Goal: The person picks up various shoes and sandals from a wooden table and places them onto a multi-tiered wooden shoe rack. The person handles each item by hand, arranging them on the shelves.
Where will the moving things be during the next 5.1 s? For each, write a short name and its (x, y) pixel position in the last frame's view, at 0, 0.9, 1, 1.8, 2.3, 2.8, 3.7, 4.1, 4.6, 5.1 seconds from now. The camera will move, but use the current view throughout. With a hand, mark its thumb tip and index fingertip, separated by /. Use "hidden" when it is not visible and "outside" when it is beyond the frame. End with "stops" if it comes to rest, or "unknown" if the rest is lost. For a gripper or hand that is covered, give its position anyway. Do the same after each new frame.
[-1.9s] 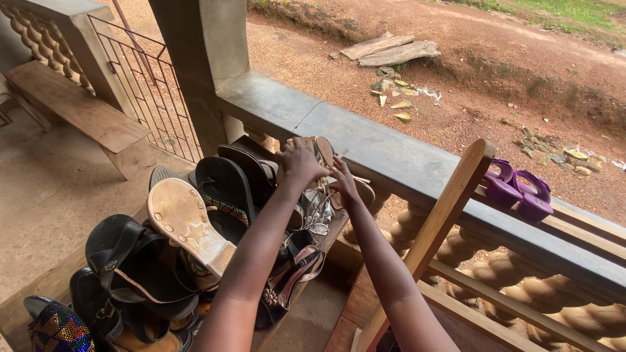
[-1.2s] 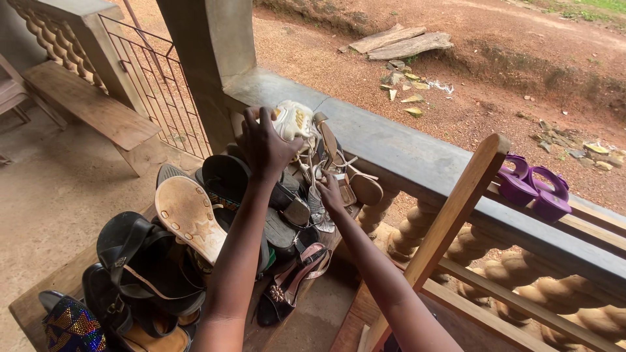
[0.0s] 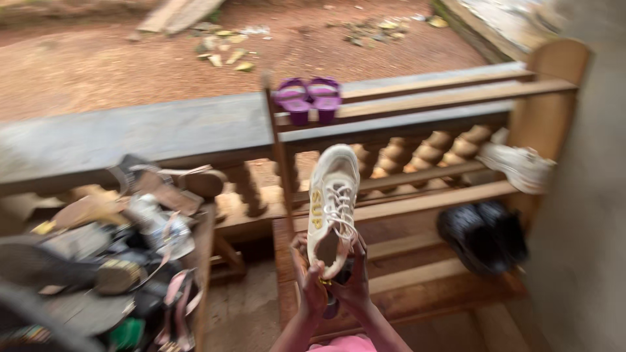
white sneaker with gold lettering: (333, 207) (532, 168) (526, 161) (509, 162) (509, 166) (523, 157) (519, 158) (518, 149) (515, 157) (497, 164)
white sneaker with gold lettering: (518, 165) (518, 165) (518, 165) (514, 158) (525, 157) (530, 159) (531, 158) (536, 150) (531, 152) (519, 147)
left hand: (319, 266)/(311, 241) (515, 194)/(491, 184) (514, 190)/(487, 180) (507, 191)/(479, 170) (503, 194)/(478, 174) (523, 193)/(509, 166) (516, 192)/(506, 164) (521, 181)/(511, 159) (496, 198)/(490, 171) (339, 289)/(341, 284)
right hand: (319, 278)/(353, 234) (521, 193)/(539, 173) (519, 187)/(539, 169) (511, 177)/(541, 159) (530, 176)/(550, 159) (530, 181)/(557, 168) (524, 176)/(547, 166) (523, 173)/(548, 165) (517, 173)/(546, 166) (440, 192)/(461, 180)

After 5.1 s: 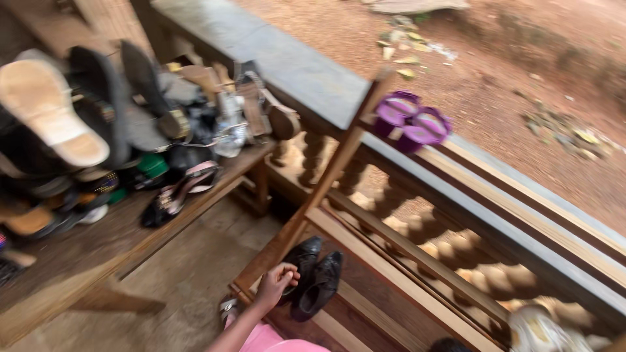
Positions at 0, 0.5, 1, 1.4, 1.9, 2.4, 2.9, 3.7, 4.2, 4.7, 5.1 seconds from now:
white flat sandal with beige straps: (49, 112) (49, 112) (49, 112) (54, 82) (91, 87) (101, 83) (124, 219) (114, 241) (110, 245) stops
black Versace heeled sandal: hidden hidden (7, 72) (7, 72) (7, 72) (7, 72) (7, 72) (7, 72) (29, 70) (55, 77) (175, 145)
left hand: (291, 273)/(296, 272) (232, 239)/(237, 235) (140, 202)/(146, 195) (113, 204)/(117, 196) (109, 208)/(114, 200) (105, 207)/(112, 197) (58, 242)/(61, 229) (64, 246)/(45, 241) (96, 204)/(98, 195) (100, 175)/(119, 154) (198, 199)/(203, 178)
right hand: (449, 297)/(479, 307) (237, 260)/(233, 243) (181, 199)/(180, 191) (100, 159)/(85, 119) (107, 137)/(113, 106) (104, 107)/(112, 94) (138, 199)/(136, 201) (105, 161)/(97, 147) (85, 129)/(75, 102) (137, 129)/(144, 113) (208, 209)/(220, 188)

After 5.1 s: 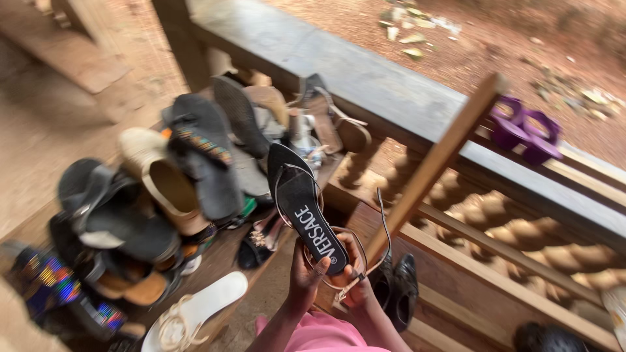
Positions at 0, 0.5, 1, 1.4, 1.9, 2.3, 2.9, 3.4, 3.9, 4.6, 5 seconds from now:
black Versace heeled sandal: (306, 209) (474, 231) outside (612, 171) (591, 169) (582, 169) stops
black Versace heeled sandal: (241, 115) (241, 115) (241, 115) (241, 115) (241, 115) (241, 115) (241, 115) (241, 115) (290, 119) outside outside
left hand: (328, 258)/(317, 229) (463, 279)/(458, 247) (621, 193)/(596, 166) (603, 189)/(589, 165) (592, 186)/(583, 159) (587, 189)/(579, 158) (361, 302)/(361, 296) (297, 266)/(298, 257) (287, 250)/(294, 240) (477, 279)/(490, 270) (614, 285)/outside
right hand: (348, 270)/(339, 238) (432, 290)/(476, 268) (604, 214)/outside (580, 189)/(611, 180) (547, 198)/(602, 181) (547, 196)/(602, 184) (515, 239)/(574, 233) (324, 198)/(334, 168) (312, 155)/(306, 154) outside outside

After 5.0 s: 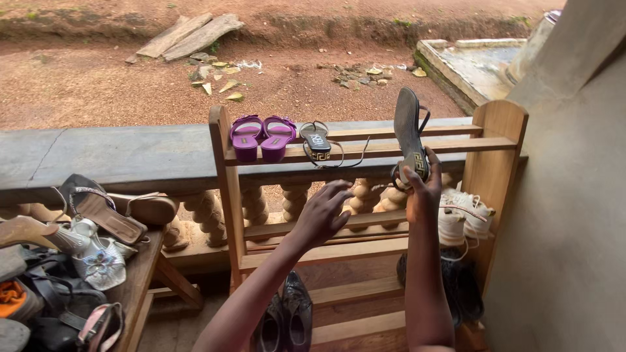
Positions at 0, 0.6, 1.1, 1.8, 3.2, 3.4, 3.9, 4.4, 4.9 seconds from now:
black Versace heeled sandal: (316, 142) (316, 142) (318, 132) (319, 132) (329, 133) (331, 130) (334, 140) stops
black Versace heeled sandal: (411, 137) (357, 130) (357, 127) (356, 129) (346, 135) (345, 135) (348, 133) (372, 135) (372, 135)
left hand: (349, 213)/(350, 194) (358, 179)/(361, 165) (337, 163)/(351, 148) (347, 150)/(344, 148) (333, 119)/(334, 113) (353, 134)/(347, 125) (340, 209)/(338, 208) (250, 342)/(248, 341) outside
right hand: (405, 170)/(425, 149) (351, 151)/(355, 127) (365, 145)/(356, 124) (394, 134)/(394, 131) (377, 126)/(379, 125) (376, 126)/(377, 125) (383, 125)/(383, 123) (394, 159)/(392, 156) (239, 349)/(233, 347)

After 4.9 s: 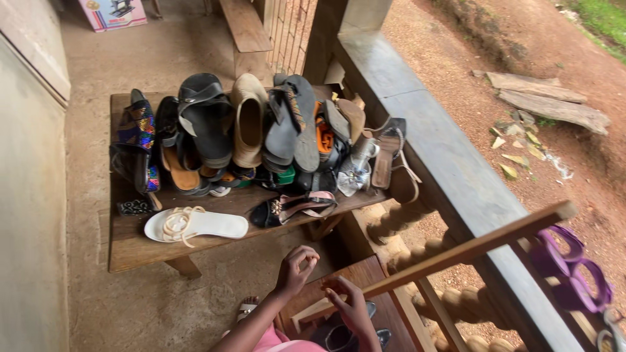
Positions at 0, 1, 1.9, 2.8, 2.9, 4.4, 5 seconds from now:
black cross-strap slide sandal: (206, 119) (206, 119) (186, 159) (330, 281) (366, 293) outside outside
left hand: (314, 261)/(315, 259) (188, 172)/(183, 159) (230, 205)/(235, 195) (342, 300)/(345, 289) (353, 323)/(355, 311) outside (319, 336)/(315, 339)
right hand: (328, 291)/(326, 284) (220, 147)/(215, 159) (234, 211)/(245, 205) (352, 329)/(365, 314) (365, 351)/(379, 339) outside outside

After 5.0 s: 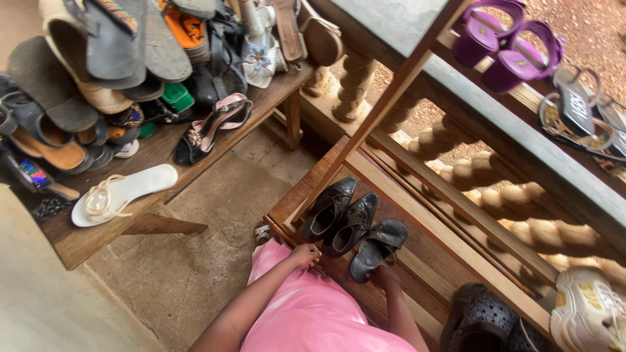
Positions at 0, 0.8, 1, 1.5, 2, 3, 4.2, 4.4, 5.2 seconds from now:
black cross-strap slide sandal: (378, 250) (283, 185) (283, 185) (283, 185) (283, 185) (283, 185) (283, 185) hidden hidden
black flip-flop with beaded strap: (112, 34) (112, 34) (112, 34) (134, 11) outside outside outside stops
black cross-strap slide sandal: hidden hidden hidden (134, 59) (122, 33) outside outside outside outside
heeled sandal with tan insole: hidden hidden hidden hidden hidden (96, 18) (49, 16) (82, 63) (56, 31)
left hand: (324, 252)/(322, 255) (262, 206)/(266, 206) (237, 186)/(241, 184) (165, 171)/(175, 166) (201, 110)/(211, 114) (43, 86)/(48, 91) outside outside/(2, 114) outside
right hand: (361, 274)/(373, 277) (322, 248)/(337, 256) (276, 207)/(280, 196) (165, 101)/(142, 66) (193, 76)/(169, 29) (196, 57)/(194, 14) (141, 120)/(142, 44) (114, 90)/(91, 13) (111, 113)/(85, 77)

